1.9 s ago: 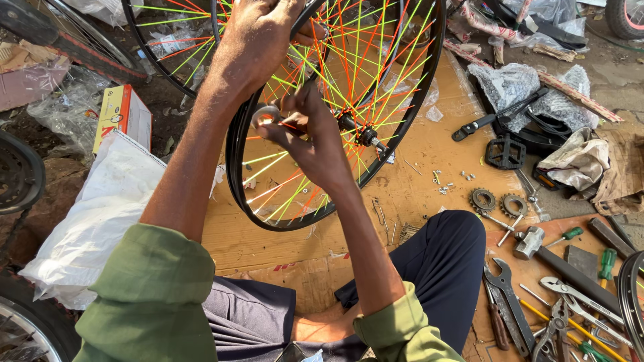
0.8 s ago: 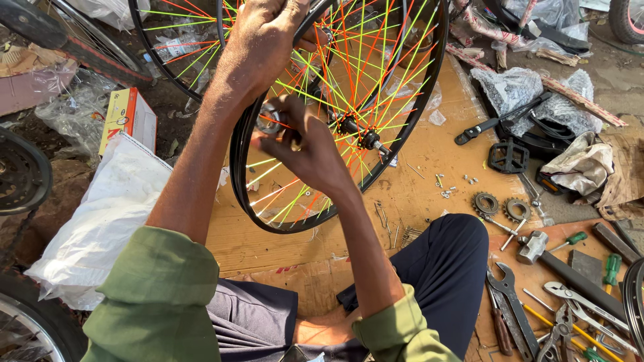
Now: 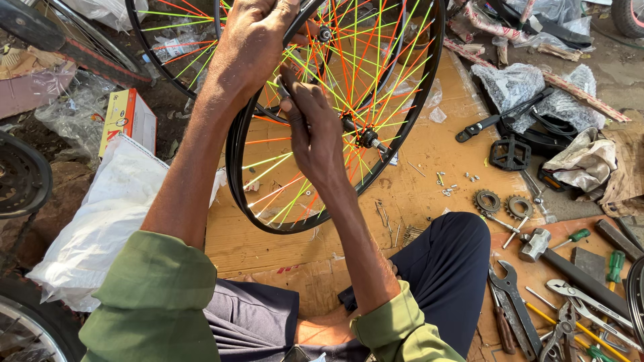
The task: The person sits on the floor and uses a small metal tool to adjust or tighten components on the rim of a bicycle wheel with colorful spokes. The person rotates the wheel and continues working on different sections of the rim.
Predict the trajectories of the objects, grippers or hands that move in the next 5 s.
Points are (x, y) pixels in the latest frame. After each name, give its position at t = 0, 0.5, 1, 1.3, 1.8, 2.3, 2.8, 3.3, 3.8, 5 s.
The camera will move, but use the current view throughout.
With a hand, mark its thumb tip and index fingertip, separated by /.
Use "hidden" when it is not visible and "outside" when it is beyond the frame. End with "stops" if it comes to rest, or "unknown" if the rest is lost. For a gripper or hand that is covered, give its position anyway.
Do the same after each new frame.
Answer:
small round metal spoke wrench: (283, 87) (273, 88) (274, 82) (270, 89) (270, 92) (273, 92) (272, 88) (269, 85) (268, 94) (263, 89)
left hand: outside outside outside/(298, 4) outside/(293, 8) outside/(296, 11) outside/(299, 13) outside/(283, 11) outside/(292, 6) outside/(295, 12) outside/(286, 19)
right hand: (281, 103)/(286, 79) (267, 109)/(279, 82) (266, 110)/(280, 83) (263, 97)/(277, 80) (261, 99)/(273, 74) (262, 97)/(272, 71) (270, 97)/(278, 88) (271, 100)/(283, 94) (260, 100)/(271, 73) (257, 104)/(270, 72)

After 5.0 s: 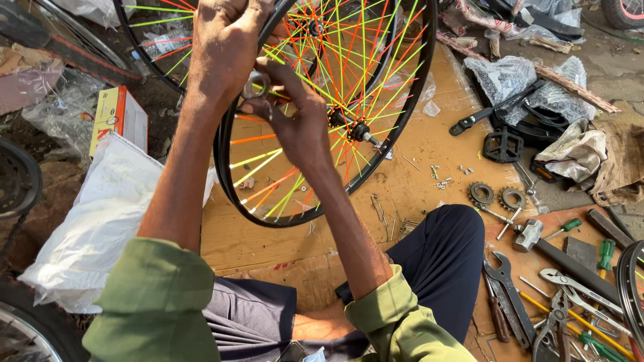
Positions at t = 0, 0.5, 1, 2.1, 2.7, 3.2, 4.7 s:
small round metal spoke wrench: (256, 84) (257, 85) (260, 91) (291, 93) (279, 82) (273, 86) (280, 83)
left hand: outside/(277, 12) outside/(283, 11) outside/(282, 15) (270, 0)/(275, 38) (272, 12)/(273, 50) (264, 19)/(269, 54) (268, 22)/(276, 56)
right hand: (249, 100)/(262, 66) (257, 100)/(271, 87) (253, 106)/(265, 88) (282, 106)/(302, 87) (270, 91)/(281, 66) (264, 105)/(279, 76) (271, 106)/(284, 89)

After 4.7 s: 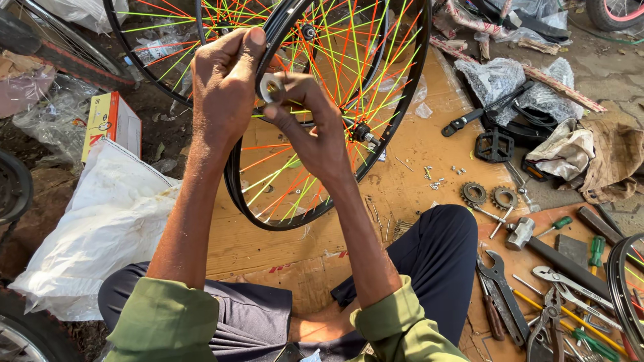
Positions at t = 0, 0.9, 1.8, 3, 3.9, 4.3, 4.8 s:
small round metal spoke wrench: (272, 87) (273, 96) (281, 89) (289, 73) (282, 91) (275, 105) (263, 97)
left hand: (259, 28)/(267, 60) (263, 30)/(262, 64) (263, 30)/(267, 58) (263, 45)/(266, 21) (257, 65)/(261, 48) (251, 84)/(258, 67) (239, 74)/(246, 59)
right hand: (264, 110)/(276, 93) (264, 101)/(276, 80) (276, 89)/(284, 95) (285, 92)/(292, 60) (264, 96)/(265, 72) (259, 108)/(264, 82) (245, 109)/(252, 78)

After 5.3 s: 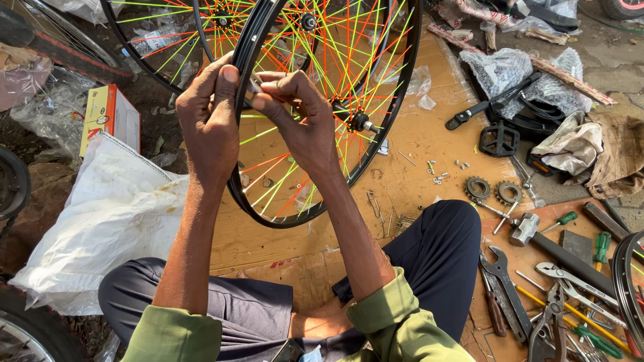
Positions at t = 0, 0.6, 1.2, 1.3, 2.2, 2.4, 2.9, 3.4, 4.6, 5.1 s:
black bicycle wheel with neon spokes: (330, 105) (334, 103) (333, 103) (336, 103) (343, 105) stops
small round metal spoke wrench: (254, 85) (270, 83) (290, 77) (282, 70) (280, 82) (281, 81) (277, 96) stops
left hand: (231, 68)/(240, 50) (241, 74)/(247, 55) (243, 79)/(247, 54) (242, 83)/(248, 58) (265, 75)/(268, 50) (258, 81)/(262, 57) (256, 94)/(258, 71) (255, 96)/(258, 74) (259, 98)/(261, 77) (259, 98)/(261, 78)
right hand: (257, 99)/(266, 92) (256, 105)/(268, 80) (290, 89)/(291, 54) (287, 88)/(286, 49) (272, 89)/(283, 69) (269, 89)/(283, 71) (263, 101)/(273, 85) (265, 109)/(281, 85) (271, 102)/(294, 87) (278, 108)/(295, 108)

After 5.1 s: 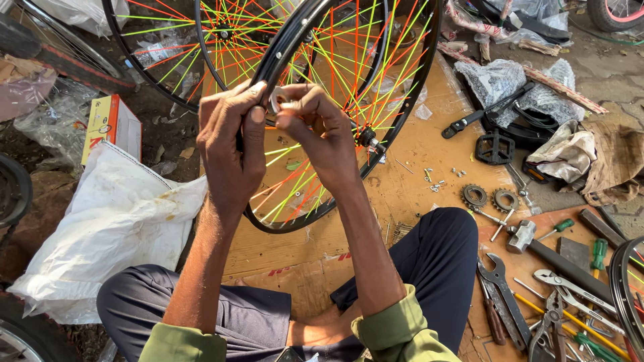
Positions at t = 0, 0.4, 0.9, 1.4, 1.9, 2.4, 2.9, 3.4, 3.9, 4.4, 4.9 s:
small round metal spoke wrench: (276, 102) (275, 102) (280, 106) (276, 105) (288, 83) (274, 87) stops
left hand: (258, 108)/(261, 89) (257, 108)/(259, 87) (256, 112)/(258, 91) (263, 80)/(268, 56) (268, 71)/(262, 69) (263, 79)/(258, 69) (260, 84)/(259, 69) (260, 88)/(258, 72) (259, 90)/(257, 76) (261, 93)/(259, 80) (260, 94)/(258, 86)
right hand: (277, 118)/(294, 117) (282, 105)/(282, 101) (267, 122)/(287, 117) (270, 117)/(281, 111) (285, 102)/(293, 64) (260, 94)/(267, 71) (260, 95)/(261, 65) (259, 103)/(268, 76) (261, 109)/(271, 81) (268, 111)/(280, 83) (272, 110)/(278, 84)

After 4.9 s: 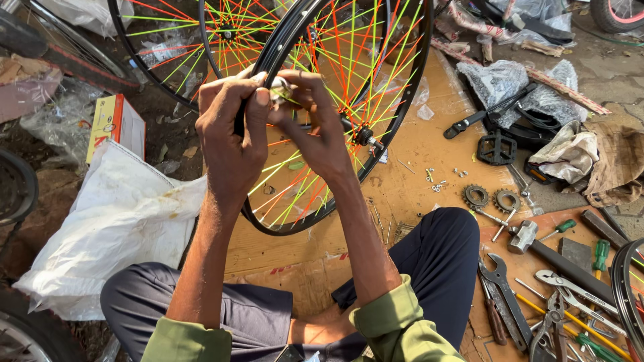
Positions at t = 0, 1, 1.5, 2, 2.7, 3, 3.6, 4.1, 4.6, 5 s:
small round metal spoke wrench: (279, 88) (285, 99) (275, 88) (282, 94) (276, 93) (275, 96) (276, 99) (273, 101) (279, 100) (279, 108)
left hand: (263, 93)/(260, 85) (268, 98)/(264, 85) (256, 95)/(254, 89) (265, 95)/(262, 96) (259, 97)/(258, 92) (259, 100)/(255, 94) (261, 103)/(257, 99) (257, 107)/(254, 102) (264, 107)/(262, 103) (264, 113)/(262, 103)
right hand: (274, 109)/(280, 84) (262, 99)/(266, 79) (285, 95)/(290, 86) (283, 110)/(296, 93) (263, 102)/(271, 80) (270, 109)/(275, 92) (271, 115)/(281, 96) (279, 106)/(277, 91) (266, 110)/(281, 87) (265, 124)/(271, 89)

